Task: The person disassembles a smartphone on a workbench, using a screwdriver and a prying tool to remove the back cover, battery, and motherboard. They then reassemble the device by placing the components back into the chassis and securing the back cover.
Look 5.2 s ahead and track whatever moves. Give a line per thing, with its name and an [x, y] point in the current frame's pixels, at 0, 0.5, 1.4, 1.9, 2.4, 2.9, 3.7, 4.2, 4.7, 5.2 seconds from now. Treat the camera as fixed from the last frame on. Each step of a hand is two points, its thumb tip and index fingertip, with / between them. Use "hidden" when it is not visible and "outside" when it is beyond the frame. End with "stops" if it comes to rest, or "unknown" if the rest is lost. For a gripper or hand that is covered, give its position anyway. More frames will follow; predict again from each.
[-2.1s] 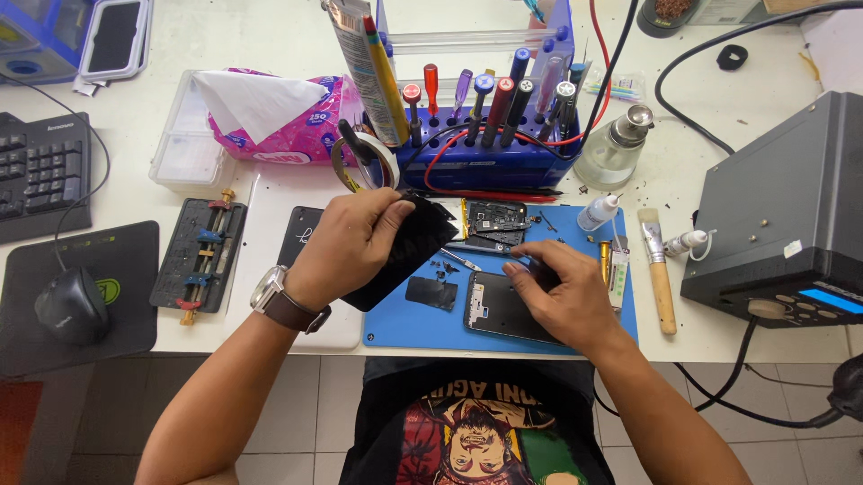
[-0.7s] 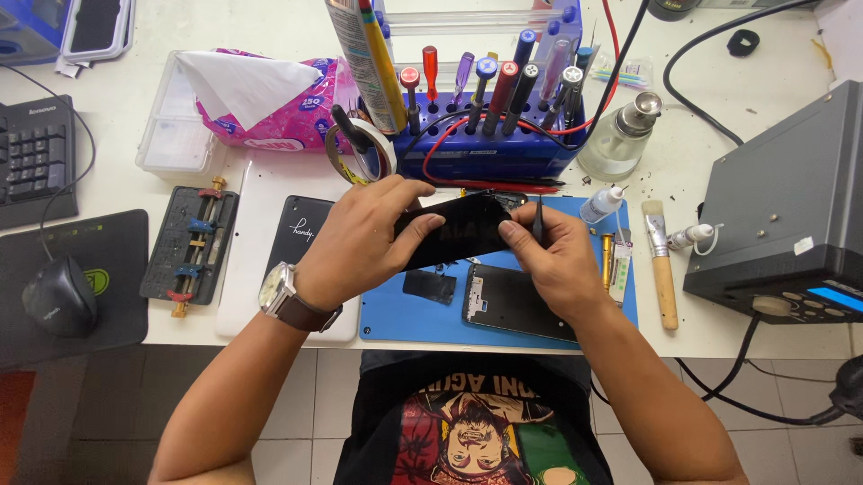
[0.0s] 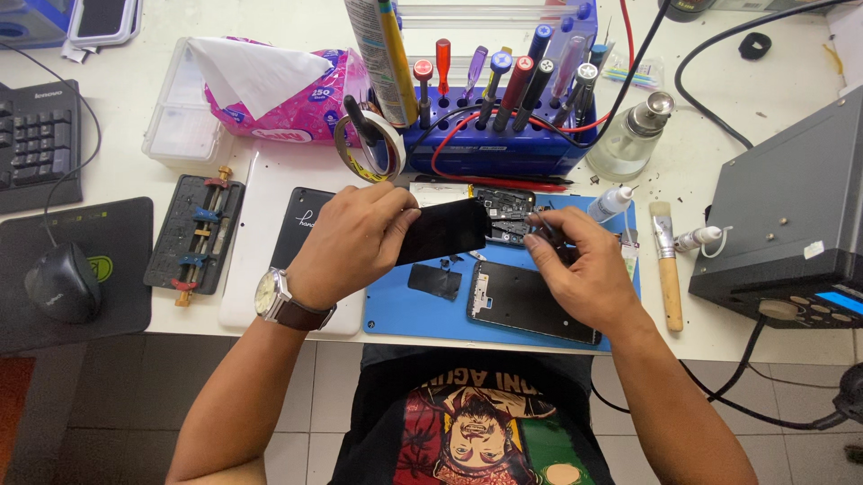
phone display panel with white backing: [429, 232] [483, 251] [456, 257] [364, 247] [282, 259] [290, 261] stops
black-handled tweezers: [553, 238] [549, 244] [508, 281] [437, 247] [364, 245] [440, 244] [497, 249] [510, 256] [504, 265] [503, 261]
left hand: [416, 212]/[417, 213] [475, 237]/[471, 236] [472, 290]/[471, 234] [383, 266]/[358, 216] [312, 250]/[277, 234] [365, 255]/[339, 224] [453, 262]/[445, 243] [455, 266]/[457, 255] [453, 264]/[454, 262] [454, 264]/[453, 263]
right hand: [530, 233]/[530, 213] [529, 242]/[527, 232] [507, 256]/[495, 260] [432, 246]/[427, 223] [349, 245]/[340, 236] [425, 244]/[417, 226] [483, 248]/[477, 235] [496, 256]/[492, 244] [488, 262]/[484, 249] [487, 262]/[483, 249]

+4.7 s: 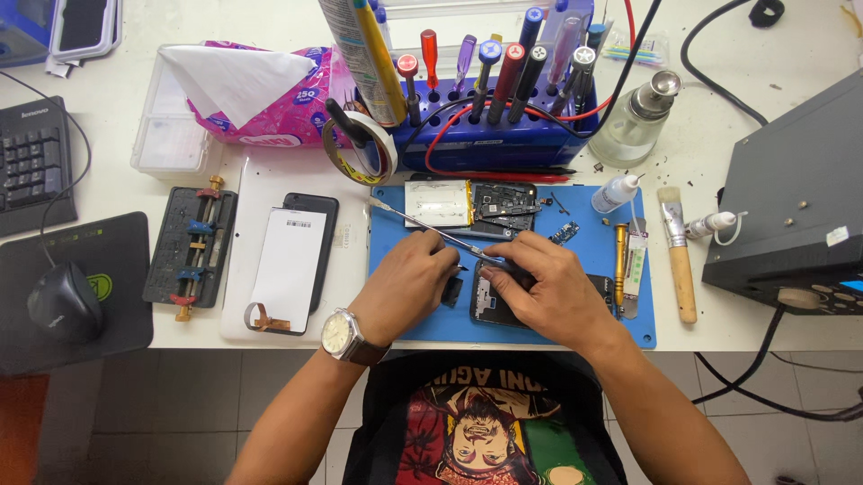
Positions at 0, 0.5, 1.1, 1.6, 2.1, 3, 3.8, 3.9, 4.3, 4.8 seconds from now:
black-handled tweezers: [504, 267] [503, 263] [507, 263] [501, 259] [505, 264] [505, 264] [486, 254] [486, 255] [494, 253] [468, 264]
bunch of tiny black phone parts: [456, 265] [455, 267] hidden hidden hidden hidden [382, 223] stops
left hand: [453, 265]/[454, 263] [454, 266]/[453, 264] [444, 265]/[444, 259] [373, 225]/[372, 228] [375, 214]/[377, 216] [375, 213]/[373, 201] [387, 245]/[382, 247] [384, 229]/[379, 236] [395, 246]/[395, 251] [377, 244]/[378, 243]
right hand: [487, 265]/[482, 252] [487, 264]/[482, 251] [485, 261]/[480, 248] [482, 260]/[477, 247] [485, 265]/[480, 252] [483, 262]/[480, 248] [473, 257]/[464, 240] [475, 258]/[465, 240] [482, 257]/[474, 241] [464, 268]/[453, 252]

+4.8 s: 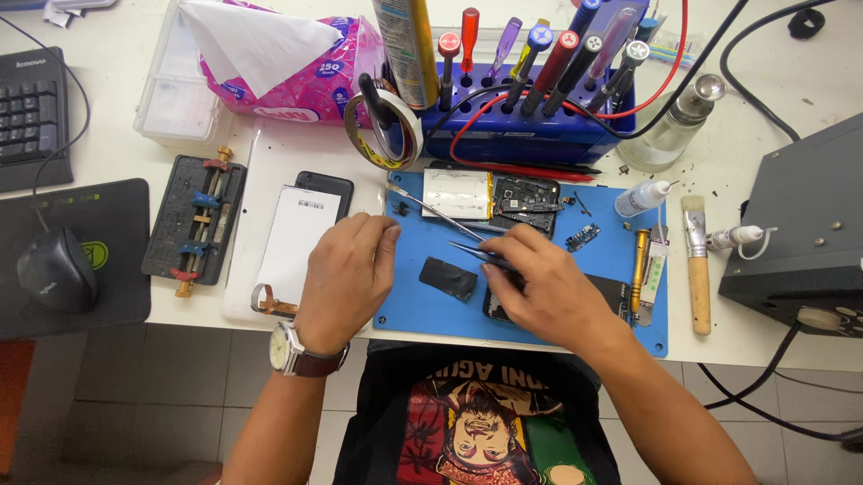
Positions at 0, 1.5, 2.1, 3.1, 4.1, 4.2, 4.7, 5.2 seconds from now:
black-handled tweezers: [494, 261] [441, 223] [538, 251] hidden hidden hidden [637, 210] [611, 208]
phone midframe with orange flex cable: [553, 296] [553, 296] [553, 296] [555, 302] [581, 226] [580, 225] [558, 233] [539, 238]
small black rectangular film: [448, 279] [439, 276] [449, 282] [427, 248] stops
left hand: [401, 233]/[400, 232] [430, 299]/[428, 263] [429, 279]/[417, 269] [464, 269]/[464, 247] [590, 325]/[532, 197] [588, 317]/[532, 195] [522, 272]/[509, 202] [520, 258]/[525, 244]
right hand: [489, 265]/[478, 248] [463, 229]/[458, 228] [539, 261]/[535, 243] [541, 327]/[554, 268] [624, 239]/[581, 191] [624, 231]/[582, 183] [597, 218]/[590, 213] [577, 217]/[570, 215]

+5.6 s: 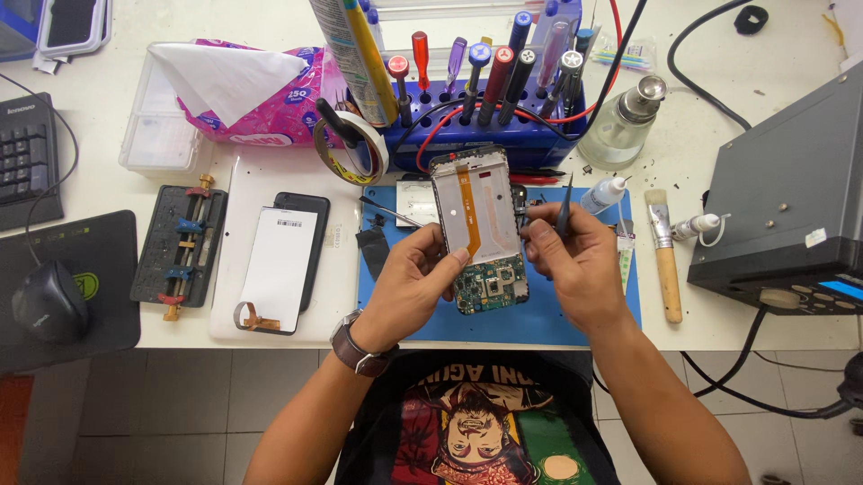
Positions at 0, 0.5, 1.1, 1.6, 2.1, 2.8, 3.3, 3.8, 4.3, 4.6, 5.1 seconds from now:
black-handled tweezers: [565, 212] [533, 259] [519, 289] [520, 282] [507, 276] [505, 274] [504, 273] [503, 279] [505, 280] [495, 293] [482, 287]
phone midframe with orange flex cable: [480, 232] [434, 213] [426, 212] [419, 218] [406, 223] [400, 224] [400, 223] [403, 226] [405, 224] [405, 224] [413, 224]
green motherboard: [491, 284] [470, 251] [466, 249] [470, 242] [462, 237] [457, 233] [458, 232] [458, 238] [461, 237] [459, 236] [466, 234]
left hand: [468, 250]/[474, 251] [433, 233]/[435, 219] [428, 235]/[427, 218] [441, 254]/[434, 231] [432, 252]/[428, 232] [424, 251]/[420, 231] [423, 250]/[419, 231] [421, 246]/[420, 231] [422, 245]/[421, 231] [422, 245]/[420, 231] [434, 246]/[435, 240]
right hand: [538, 222]/[526, 216] [529, 258]/[519, 256] [499, 284]/[500, 283] [504, 277]/[504, 277] [495, 270]/[497, 272] [493, 266]/[493, 270] [492, 266]/[494, 271] [493, 270]/[493, 276] [495, 275]/[496, 278] [485, 288]/[488, 288] [471, 288]/[473, 283]

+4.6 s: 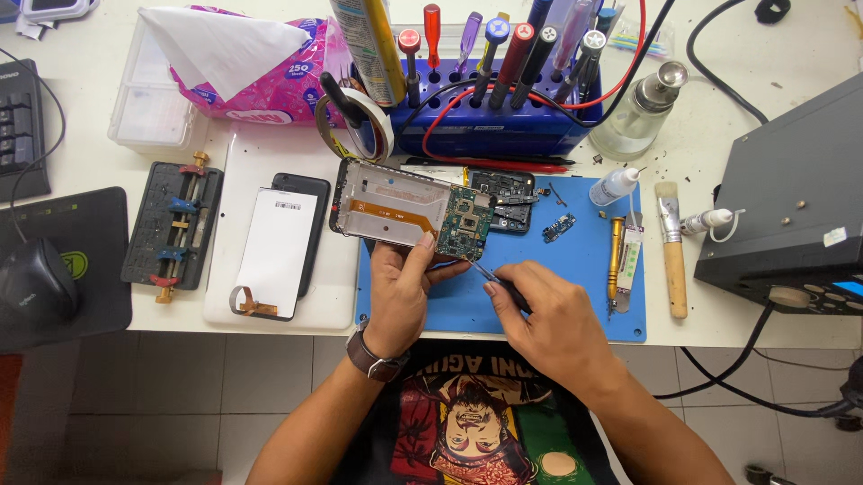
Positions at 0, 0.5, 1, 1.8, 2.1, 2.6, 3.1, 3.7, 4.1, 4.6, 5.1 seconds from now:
black-handled tweezers: [502, 284] [488, 278] [491, 278] [502, 278] [511, 276] [506, 272] [505, 268] [503, 262] [502, 261] [512, 265] [520, 265]
green motherboard: [465, 225] [473, 223] [475, 224] [474, 223] [477, 223] [475, 219] [479, 212] [472, 207] [468, 206] [476, 208] [468, 230]
left hand: [427, 233]/[425, 219] [439, 234]/[441, 228] [441, 236]/[443, 233] [440, 235]/[442, 231] [442, 236]/[445, 234] [446, 233]/[448, 235] [447, 232]/[449, 233] [444, 233]/[451, 232] [449, 240]/[458, 238] [448, 240]/[462, 249] [450, 240]/[464, 244]
right hand: [491, 279]/[494, 279] [477, 279]/[479, 274] [478, 276]/[478, 273] [490, 276]/[490, 272] [498, 271]/[501, 270] [491, 264]/[496, 266] [489, 258]/[497, 261] [491, 257]/[497, 259] [488, 254]/[498, 258] [492, 253]/[496, 258] [495, 247]/[501, 253]

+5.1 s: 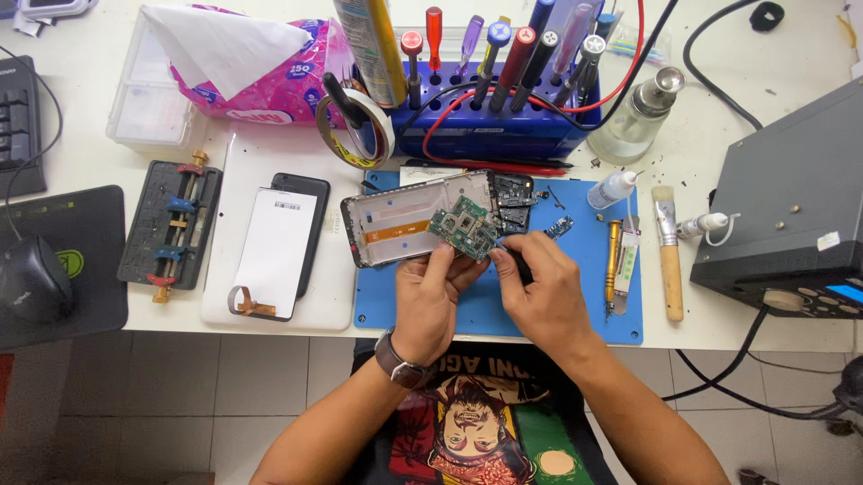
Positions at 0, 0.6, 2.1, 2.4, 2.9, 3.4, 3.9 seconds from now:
black-handled tweezers: [518, 263] [529, 258] [569, 203] [560, 200] [556, 200] [558, 201] [572, 206]
phone midframe with orange flex cable: [421, 218] [416, 224] [463, 206] stops
green motherboard: [467, 228] [469, 235] [533, 187] [525, 193] [520, 199] [520, 200] [517, 207]
thin metal prying tool: hidden hidden [382, 183] [382, 183] [394, 224] [383, 218] [383, 218]
left hand: [449, 238]/[463, 242] [451, 244]/[463, 236] [483, 221]/[489, 246] [471, 220]/[485, 244] [467, 221]/[480, 249] [472, 226]/[470, 246] [499, 190]/[505, 180]
right hand: [494, 245]/[499, 250] [489, 281]/[510, 231] [544, 201]/[543, 194] [540, 206]/[536, 198] [537, 208]/[533, 199] [536, 209]/[534, 195] [541, 213]/[543, 199]

